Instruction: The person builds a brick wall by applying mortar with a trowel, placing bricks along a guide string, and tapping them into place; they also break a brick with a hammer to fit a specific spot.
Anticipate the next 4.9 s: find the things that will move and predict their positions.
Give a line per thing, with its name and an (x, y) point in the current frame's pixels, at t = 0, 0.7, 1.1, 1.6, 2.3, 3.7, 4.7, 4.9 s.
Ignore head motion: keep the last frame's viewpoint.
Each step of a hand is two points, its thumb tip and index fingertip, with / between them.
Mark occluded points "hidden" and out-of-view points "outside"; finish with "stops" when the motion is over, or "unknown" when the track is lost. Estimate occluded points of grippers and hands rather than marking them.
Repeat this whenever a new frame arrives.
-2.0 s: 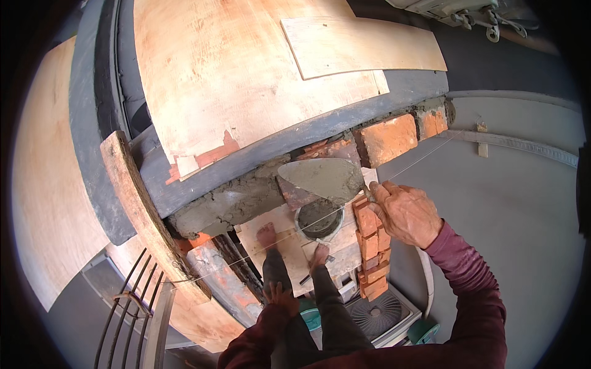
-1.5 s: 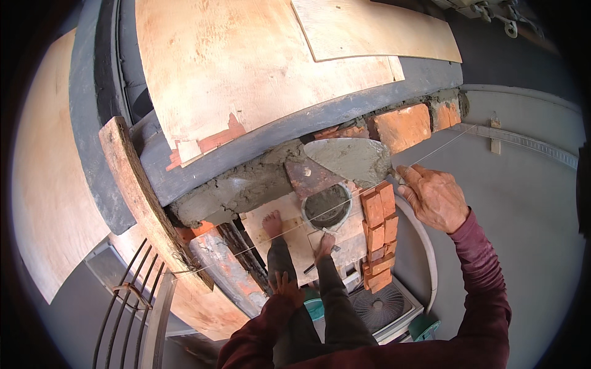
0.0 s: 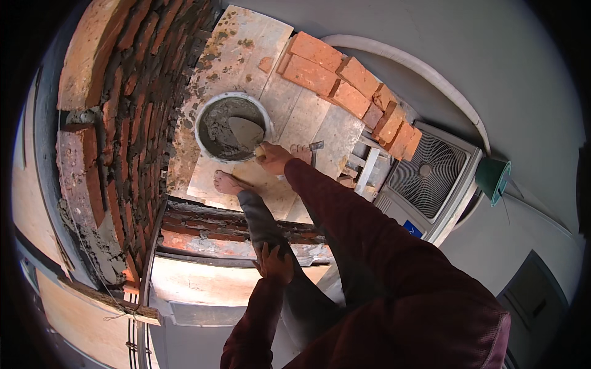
mortar trowel with wooden handle: (249, 137) (260, 140) (260, 140) (260, 140) (229, 127) (156, 274) (137, 274) (156, 261)
left hand: (287, 257)/(277, 246) (293, 175)/(286, 161) (246, 140)/(234, 126) (174, 152)/(171, 146) (164, 194)/(156, 186) (267, 194)/(265, 183) (253, 186)/(251, 179) (253, 187)/(251, 182)
right hand: (261, 161)/(264, 150) (315, 89)/(318, 63) (321, 84)/(324, 64) (259, 120)/(265, 104) (245, 120)/(239, 113) (154, 255)/(147, 245) (136, 260)/(130, 252) (164, 227)/(155, 219)

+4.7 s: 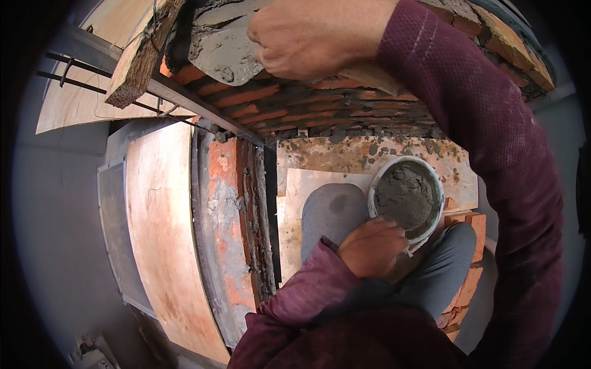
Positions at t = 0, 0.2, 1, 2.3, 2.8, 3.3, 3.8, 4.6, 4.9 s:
mortar trowel with wooden handle: (235, 54) (352, 80) (423, 223) stops
orange-red brick: (456, 220) (456, 220) hidden (516, 222) (362, 62) outside outside outside outside
left hand: (391, 254)/(400, 248) (390, 255)/(397, 249) (304, 158)/(310, 133) (459, 239)/(464, 179) (340, 100)/(354, 83) outside/(272, 8) outside (223, 1)/(229, 12) outside
right hand: (267, 57)/(284, 49) (420, 119)/(424, 103) (441, 270)/(457, 253) (514, 250)/(535, 222) (431, 119)/(441, 25) (512, 161)/(510, 120) (485, 269)/(487, 258) (415, 310)/(414, 309) (382, 290)/(383, 291)

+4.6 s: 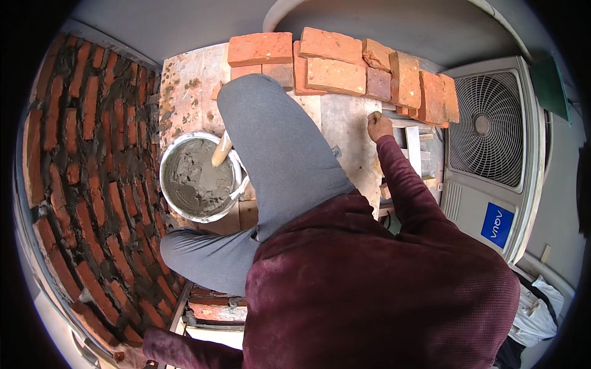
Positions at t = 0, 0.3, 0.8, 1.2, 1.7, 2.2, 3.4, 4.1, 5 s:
orange-red brick: (94, 325) (57, 250) (88, 311) stops
metal brick hammer: (336, 151) (335, 158) (330, 109) (320, 38) hidden (55, 291) (59, 298) (60, 295) (63, 288)
left hand: (105, 323)/(109, 315) (98, 320)/(97, 324) (104, 307)/(85, 317) (105, 306)/(87, 316) (99, 302)/(83, 313) (99, 303)/(85, 314) (99, 306)/(87, 314) (97, 313)/(89, 315) (91, 304)/(82, 308)
right hand: (369, 118)/(368, 118) (335, 161)/(339, 157) (336, 149)/(339, 151) (330, 55)/(326, 57) unknown

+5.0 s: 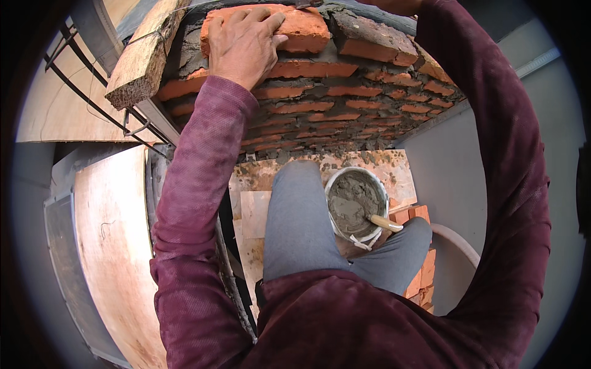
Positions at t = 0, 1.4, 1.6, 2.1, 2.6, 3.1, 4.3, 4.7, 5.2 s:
mortar trowel with wooden handle: (369, 219) (369, 219) (369, 219) (369, 219) (369, 219) (366, 216) (363, 211) (362, 218) (367, 187)
orange-red brick: (266, 30) (265, 30) (267, 32) (259, 30) (250, 21) (275, 27) (256, 34) stops
metal brick hammer: (309, 4) outside (502, 135) hidden hidden hidden hidden hidden hidden
left hand: (280, 36)/(278, 15) (281, 35)/(279, 22) (283, 37)/(281, 20) (276, 33)/(275, 9) (254, 22)/(256, 3) (276, 25)/(275, 6) (175, 262)/(154, 257) (180, 290)/(161, 294) (186, 290)/(167, 292)
right hand: outside (411, 12)/outside (498, 159)/(497, 143) (358, 312)/(356, 316) (412, 279)/(407, 283) (381, 230)/(380, 220) (372, 226)/(374, 219) (374, 233)/(373, 224) (400, 214)/(396, 198)

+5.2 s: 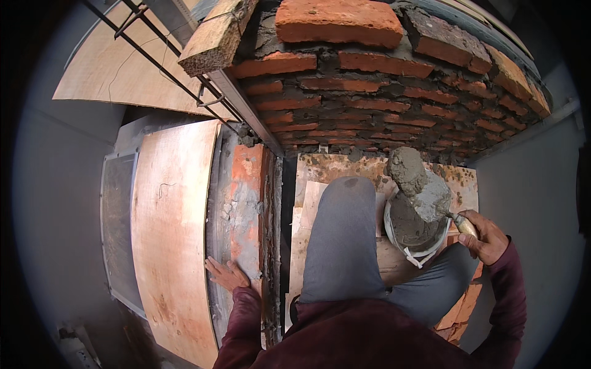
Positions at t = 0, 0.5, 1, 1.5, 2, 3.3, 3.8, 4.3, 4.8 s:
mortar trowel with wooden handle: (432, 198) (416, 162) (549, 105) hidden outside outside (397, 61) (274, 71) (266, 50)
left hand: (228, 260)/(209, 257) (247, 258)/(231, 258) outside/(279, 347) (155, 118)/(183, 112) (225, 58)/(249, 71) (197, 34)/(244, 52) (182, 42)/(234, 50) (180, 41)/(209, 59) (154, 30)/(210, 57)
right hand: (458, 235)/(458, 218) (468, 223)/(462, 185) unknown

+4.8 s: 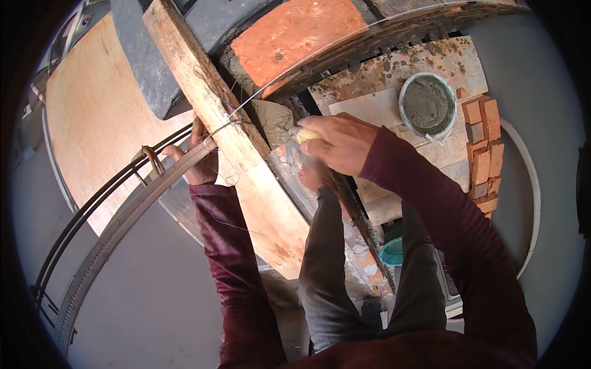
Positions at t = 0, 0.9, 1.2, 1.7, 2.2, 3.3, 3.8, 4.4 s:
mortar trowel with wooden handle: (277, 124) (275, 115) (290, 117) (294, 112) (361, 119) (424, 152) stops
metal brick hammer: hidden hidden hidden hidden hidden (428, 192) (430, 185) (470, 180)
left hand: (159, 153)/(204, 108) (182, 150)/(216, 112) (207, 188)/(212, 165) (201, 175)/(189, 154) (239, 161)/(239, 150) (478, 151)/(473, 148) (473, 155)/(465, 141) (480, 146)/(472, 140)
right hand: (308, 145)/(309, 124) (309, 165)/(300, 124) (324, 175)/(322, 137) (337, 161)/(322, 129) (385, 164)/(386, 139) (429, 207)/(427, 208) (411, 190)/(415, 193) (458, 186)/(455, 187)

